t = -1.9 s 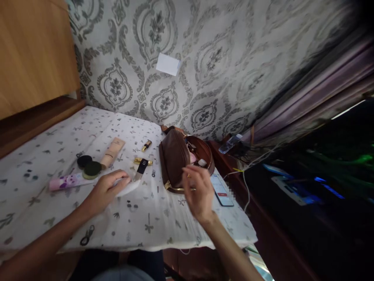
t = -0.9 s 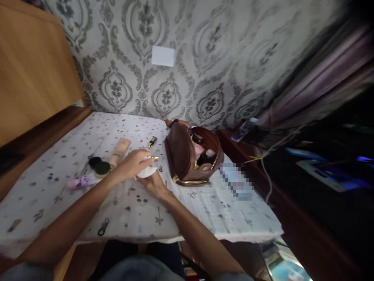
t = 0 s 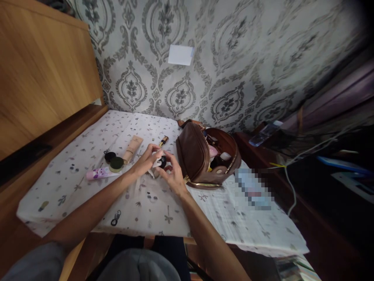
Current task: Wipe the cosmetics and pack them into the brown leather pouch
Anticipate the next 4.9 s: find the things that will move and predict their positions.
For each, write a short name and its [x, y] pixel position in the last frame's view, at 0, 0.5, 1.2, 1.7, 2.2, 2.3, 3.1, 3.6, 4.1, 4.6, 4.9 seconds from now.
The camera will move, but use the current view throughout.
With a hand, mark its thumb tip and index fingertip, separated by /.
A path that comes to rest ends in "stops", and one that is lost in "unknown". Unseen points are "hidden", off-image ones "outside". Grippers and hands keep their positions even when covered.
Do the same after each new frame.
white wipe: [155, 164] [151, 163] [165, 171] [164, 168] [152, 169] [159, 171] [149, 173] [164, 171] [142, 176] [142, 178] [154, 175]
foundation bottle with black cap: [161, 165] [163, 163] [172, 169] [170, 173] [165, 172] [167, 173] [165, 172] [167, 177] [159, 175] stops
left hand: [161, 151]/[159, 151] [156, 153]/[160, 151] [163, 172]/[171, 163] [162, 169]/[169, 169] [152, 169]/[156, 169] [157, 172]/[162, 172] [145, 174]/[150, 177] [158, 173]/[165, 173] [140, 173]/[145, 177] [138, 177]/[143, 181] [147, 175]/[154, 179]
right hand: [155, 167]/[160, 153] [163, 165]/[164, 152] [167, 174]/[169, 163] [167, 176]/[170, 167] [167, 176]/[171, 167] [167, 176]/[171, 167] [168, 173]/[170, 165] [166, 178]/[172, 169] [166, 179]/[169, 170] [168, 174]/[170, 168] [164, 179]/[167, 165]

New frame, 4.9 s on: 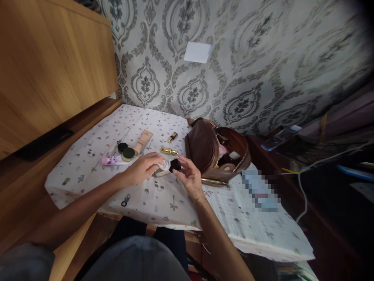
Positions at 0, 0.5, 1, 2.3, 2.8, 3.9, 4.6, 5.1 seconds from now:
white wipe: [164, 165] [156, 170] [150, 172] [148, 176] [144, 173] [151, 176] [186, 174] [177, 188]
foundation bottle with black cap: [170, 167] [168, 168] [167, 168] [167, 173] [164, 177] [175, 169] [179, 165] [221, 170]
left hand: [158, 164]/[164, 168] [150, 169]/[155, 177] [145, 170]/[151, 175] [144, 176]/[149, 178] [148, 174]/[151, 170] [159, 174]/[156, 173] [176, 180]/[185, 188] [188, 176]/[187, 183]
right hand: [173, 170]/[177, 157] [173, 171]/[175, 160] [175, 168]/[176, 157] [174, 171]/[174, 164] [163, 183]/[164, 172] [170, 172]/[175, 165] [166, 172]/[169, 170] [215, 165]/[218, 166]

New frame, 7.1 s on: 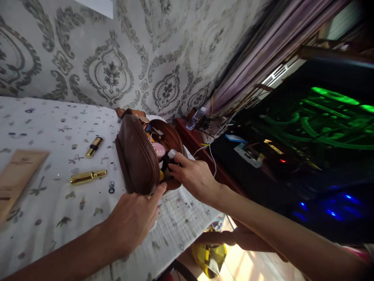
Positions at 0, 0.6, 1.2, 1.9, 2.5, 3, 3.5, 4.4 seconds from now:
white wipe: hidden hidden hidden hidden [87, 256] [81, 254] [57, 225] [13, 246]
small gold bottle: [88, 177] [88, 177] [88, 177] [88, 177] [88, 177] [85, 182] [75, 215] [39, 240]
left hand: [153, 205]/[161, 186] [150, 203]/[162, 186] [149, 201]/[162, 184] [152, 207]/[157, 201] [97, 268]/[94, 248] [81, 257]/[81, 255] [51, 233]/[70, 211] [29, 214]/[30, 219]
right hand: [173, 170]/[173, 172] [182, 169]/[178, 170] [183, 171]/[182, 175] [179, 173]/[171, 171] [109, 221]/[95, 216] [92, 190]/[83, 178] [75, 220]/[69, 211] [59, 242]/[68, 220]

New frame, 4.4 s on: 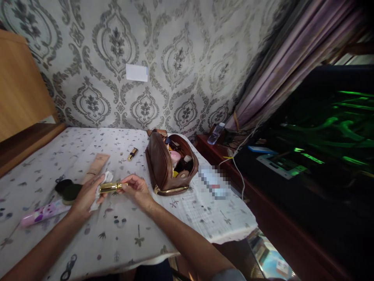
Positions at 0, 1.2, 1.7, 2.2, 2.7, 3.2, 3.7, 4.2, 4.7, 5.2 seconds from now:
white wipe: [102, 189] [110, 193] [114, 197] [41, 201] [19, 224] [61, 204] [82, 194] [99, 187] [113, 173] [113, 177]
small gold bottle: [112, 187] [122, 179] [123, 177] [122, 183] stops
pink and purple tube: [46, 212] [46, 212] [46, 212] [46, 212] [42, 219] [79, 211] [118, 198] [117, 195] [121, 185] [114, 200]
left hand: [109, 175]/[107, 181] [117, 182]/[114, 189] [113, 201]/[120, 200] [56, 205]/[49, 199] [29, 226]/[39, 214] [69, 212]/[77, 204] [118, 178]/[120, 181] [117, 170]/[110, 177] [118, 168]/[121, 171] [120, 173]/[118, 178]
right hand: [121, 186]/[122, 184] [124, 182]/[125, 179] [126, 182]/[128, 179] [123, 187]/[119, 183] [71, 199]/[62, 193] [84, 204]/[79, 205] [115, 190]/[116, 185] [116, 192]/[115, 186] [119, 183]/[125, 171] [117, 182]/[118, 180]

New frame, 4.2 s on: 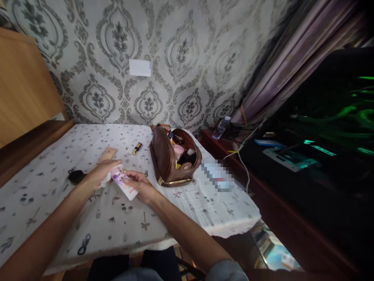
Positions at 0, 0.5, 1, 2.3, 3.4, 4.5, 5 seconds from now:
white wipe: [108, 176] [120, 164] [120, 168] [124, 195] [111, 166] [128, 181] [134, 193]
pink and purple tube: [124, 183] [128, 175] [122, 188] [132, 187] [127, 170] [178, 160] [190, 150]
left hand: [123, 161]/[117, 168] [125, 159]/[128, 163] [127, 164]/[125, 169] [130, 167]/[137, 167] [117, 159]/[119, 170] [137, 180]/[136, 185] [143, 192]/[137, 197]
right hand: [123, 180]/[122, 176] [125, 173]/[131, 163] [124, 173]/[124, 171] [131, 170]/[133, 164] [134, 165]/[136, 162] [191, 156]/[190, 151] [193, 150]/[191, 146]

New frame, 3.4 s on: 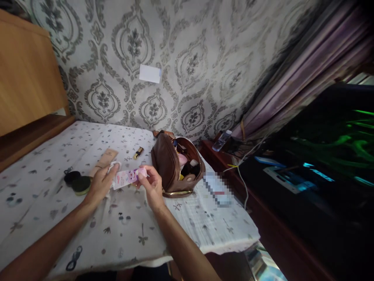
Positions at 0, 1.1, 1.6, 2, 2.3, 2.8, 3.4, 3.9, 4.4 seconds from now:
white wipe: [112, 170] [129, 189] [134, 201] [135, 203] [134, 201] [131, 203] [132, 188] [121, 188] [111, 188]
small gold bottle: hidden [129, 180] [129, 180] [129, 180] [129, 180] [129, 180] [129, 179] [134, 185] [126, 183]
pink and purple tube: [129, 177] [187, 173] [196, 162] [193, 167] [190, 166] stops
left hand: [119, 163]/[119, 175] [139, 188]/[136, 194] [143, 201]/[136, 206] [140, 204]/[139, 202] [143, 201]/[140, 203] [141, 203]/[136, 207] [133, 180]/[126, 192] [133, 180]/[133, 180] [129, 170]/[120, 181]
right hand: [138, 173]/[139, 169] [201, 171]/[199, 164] [199, 163]/[197, 157] [190, 168]/[192, 165] [188, 167]/[190, 165] [189, 167]/[190, 164] [140, 189]/[137, 181] [129, 186]/[130, 190] [129, 185]/[126, 182]

